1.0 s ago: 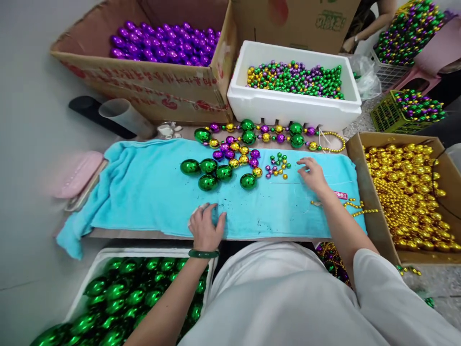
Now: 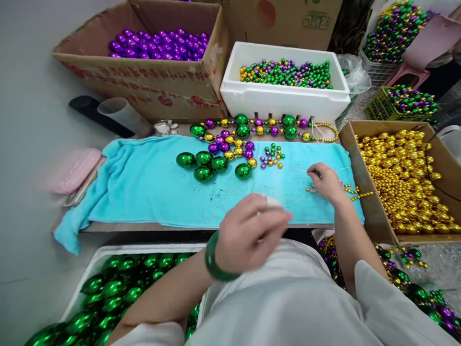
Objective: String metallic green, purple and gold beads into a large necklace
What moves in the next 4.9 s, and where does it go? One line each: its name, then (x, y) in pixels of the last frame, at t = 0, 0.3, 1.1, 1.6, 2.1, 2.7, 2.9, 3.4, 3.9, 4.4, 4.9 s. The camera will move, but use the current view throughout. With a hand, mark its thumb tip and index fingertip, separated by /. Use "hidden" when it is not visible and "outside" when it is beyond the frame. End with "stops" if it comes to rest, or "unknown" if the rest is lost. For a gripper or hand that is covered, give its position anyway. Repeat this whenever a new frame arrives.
long needle with white thread: (302, 172) (286, 195) (283, 198) (294, 177) (309, 164) (295, 172) (293, 173) (292, 175) (288, 178) (301, 167) (295, 168)
small green bead: hidden hidden hidden hidden hidden (267, 152) (265, 152) (264, 155) (291, 177) (311, 181) (304, 179)
left hand: (276, 216)/(288, 209) (279, 199)/(286, 192) (280, 201)/(278, 201) (272, 175)/(273, 166) (283, 156)/(285, 157) (266, 151)/(270, 147) (264, 152)/(268, 148) (263, 154)/(267, 151) (288, 179)/(286, 176) (242, 162)/(244, 161) (247, 155)/(255, 152)
right hand: (310, 174)/(306, 175) (292, 196)/(286, 200) (286, 198)/(282, 199) (300, 182)/(298, 181) (318, 176)/(317, 174) (315, 188)/(313, 187) (313, 189)/(312, 188) (314, 191)/(312, 190) (299, 187)/(298, 188) (313, 185)/(314, 185) (307, 183)/(307, 183)

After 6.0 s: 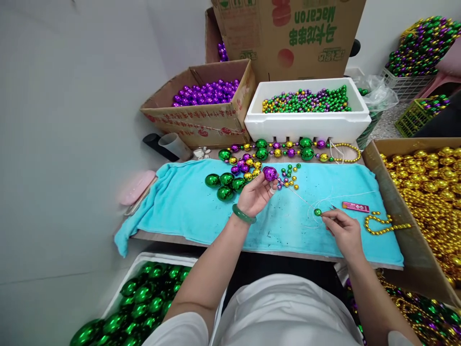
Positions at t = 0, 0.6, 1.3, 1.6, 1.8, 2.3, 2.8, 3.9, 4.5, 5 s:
long needle with white thread: (305, 200) (304, 199) (298, 198) (297, 198) (300, 198) (303, 200) (303, 199) (311, 190) (309, 193) (306, 193)
small green bead: (318, 212) (316, 210) (311, 207) (310, 208) (313, 208) (315, 210) (316, 209) (324, 204) (328, 210) (325, 210)
medium purple bead: (269, 174) (283, 182) (279, 182) (278, 181) (282, 182) (285, 184) (285, 185) (316, 196) (318, 201) (315, 202)
left hand: (265, 174)/(272, 173) (279, 185)/(282, 175) (277, 184)/(278, 173) (276, 184)/(279, 172) (280, 186)/(280, 173) (283, 189)/(285, 177) (285, 186)/(284, 178) (295, 190)/(297, 189) (285, 179)/(290, 175) (280, 178)/(286, 174)
right hand: (324, 218)/(322, 218) (321, 216)/(319, 216) (317, 212)/(315, 212) (317, 212)/(315, 213) (318, 213)/(317, 213) (319, 215)/(318, 215) (321, 214)/(320, 214) (328, 209)/(327, 208) (332, 215)/(331, 214) (330, 216)/(329, 216)

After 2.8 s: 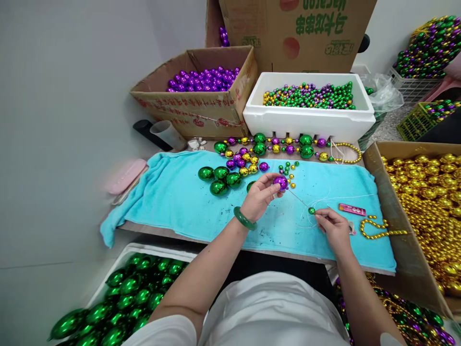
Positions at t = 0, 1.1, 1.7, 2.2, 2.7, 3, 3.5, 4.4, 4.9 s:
long needle with white thread: (299, 199) (308, 190) (305, 193) (302, 193) (300, 196) (300, 204) (300, 201) (290, 206) (292, 206)
small green bead: (311, 210) (320, 205) (323, 212) (320, 211) (319, 213) (314, 217) (314, 216) (309, 219) (306, 218)
medium purple bead: (280, 184) (312, 196) (314, 202) (311, 202) (310, 205) (305, 209) (305, 207) (298, 211) (297, 210)
small gold bead: hidden hidden (284, 176) (279, 175) (279, 178) (293, 199) (298, 199) (288, 205) (288, 202)
large green bead: (251, 187) (251, 187) (251, 187) (251, 187) (251, 187) (251, 187) (252, 190) (257, 188) (271, 195)
left hand: (281, 185)/(280, 177) (291, 189)/(293, 188) (282, 177)/(287, 173) (276, 176)/(283, 173) (277, 177)/(282, 175) (293, 200)/(296, 195) (261, 193)/(255, 180) (267, 196)/(255, 178) (271, 196)/(260, 182)
right hand: (317, 215)/(315, 215) (323, 211)/(323, 210) (328, 217)/(327, 216) (325, 218)/(324, 218) (325, 220)/(323, 220) (318, 222)/(318, 222) (318, 222)/(318, 222) (313, 225)/(311, 226) (309, 225)/(309, 224)

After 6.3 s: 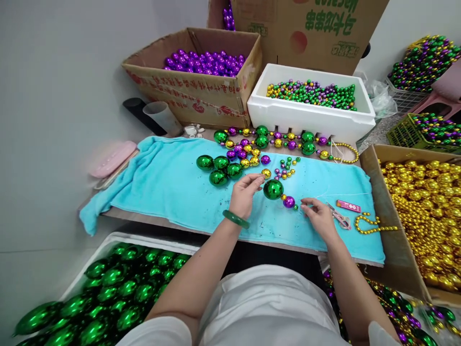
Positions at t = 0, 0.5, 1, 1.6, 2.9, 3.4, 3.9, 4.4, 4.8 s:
long needle with white thread: (265, 183) (253, 179) (244, 181) (324, 186) (300, 187) (298, 189) (288, 191) stops
small green bead: (295, 207) (293, 189) stops
medium purple bead: (289, 202) (283, 189) stops
small gold bead: (284, 197) hidden hidden hidden (275, 189) stops
large green bead: (273, 189) (265, 195) (262, 199) (270, 193) (263, 190) stops
small purple bead: hidden hidden hidden hidden (271, 158) (278, 159) (267, 161) (264, 162) (269, 168)
left hand: (263, 178)/(262, 179) (234, 161)/(236, 163) (213, 162)/(218, 162) (280, 201)/(279, 184) (270, 164)/(272, 163) (279, 163)/(282, 159) (266, 162)/(271, 157) (263, 163)/(269, 158) (268, 166)/(274, 167)
right hand: (302, 205)/(302, 202) (266, 189)/(262, 183) (264, 194)/(265, 195) (334, 179)/(332, 180) (303, 208)/(301, 208) (307, 209)/(304, 207) (305, 214)/(301, 212) stops

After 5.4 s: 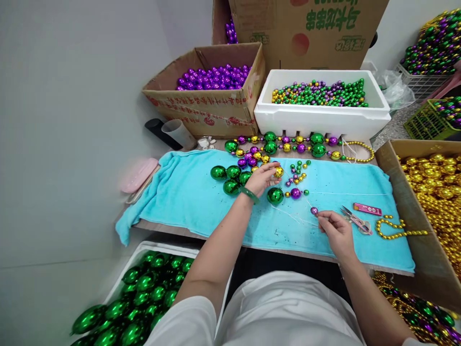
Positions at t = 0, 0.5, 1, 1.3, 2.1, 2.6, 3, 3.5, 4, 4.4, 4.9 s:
long needle with white thread: (302, 195) (298, 199) (296, 201) (298, 201) (298, 203) (300, 203) (309, 191) (310, 185) (303, 189) (292, 195) (289, 198)
small purple bead: (314, 210) (311, 215) (309, 215) (309, 213) (309, 212) (310, 213) (319, 207) (319, 204) (316, 208) (307, 214) (304, 216)
medium gold bead: (278, 172) (267, 171) (267, 174) (276, 179) (277, 185) (287, 188) (313, 197) (314, 194) (308, 198) (299, 203) (295, 205)
small green bead: hidden hidden hidden hidden hidden hidden hidden hidden (284, 162) (269, 171) (263, 172)
left hand: (279, 170)/(281, 166) (261, 169)/(270, 170) (264, 173)/(270, 171) (274, 182)/(278, 172) (274, 190)/(281, 175) (285, 193)/(291, 178) (286, 188)/(289, 180) (292, 167)/(296, 165) (283, 161)/(288, 158) (266, 171)/(273, 167) (260, 171)/(268, 170)
right hand: (319, 217)/(317, 217) (317, 221)/(314, 221) (315, 222)/(312, 221) (314, 219)/(312, 218) (313, 218)/(311, 218) (314, 217)/(312, 217) (321, 212)/(319, 212) (322, 211)/(320, 212) (320, 215)/(318, 216) (312, 220)/(310, 220) (310, 222)/(308, 222)

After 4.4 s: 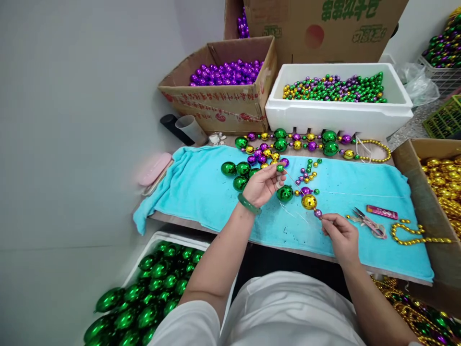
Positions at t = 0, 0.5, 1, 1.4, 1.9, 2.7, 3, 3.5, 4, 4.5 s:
long needle with white thread: (303, 193) (299, 196) (298, 196) (305, 191) (313, 187) (306, 192) (305, 191) (301, 191) (300, 194) (301, 196)
small purple bead: (318, 213) (315, 215) (316, 215) (314, 210) (324, 207) (323, 210) (325, 211) (321, 209) (318, 211) (319, 213)
medium gold bead: (309, 202) (305, 204) (305, 204) (309, 200) (318, 196) (314, 199) (315, 199) (310, 200) (309, 203) (311, 206)
small green bead: (279, 168) (274, 169) (274, 171) (303, 190) (313, 187) (307, 191) (307, 191) (302, 191) (302, 196) (304, 200)
medium purple bead: (285, 162) (285, 162) (285, 162) (285, 162) (289, 159) (280, 169) (278, 170) (281, 175) (285, 182) (287, 186)
left hand: (277, 168)/(284, 164) (271, 168)/(279, 167) (272, 168)/(280, 169) (282, 168)/(295, 174) (290, 163)/(292, 158) (279, 175)/(282, 161) (278, 176)/(280, 162) (280, 180)/(280, 161) (287, 191)/(281, 163) (289, 195)/(285, 166)

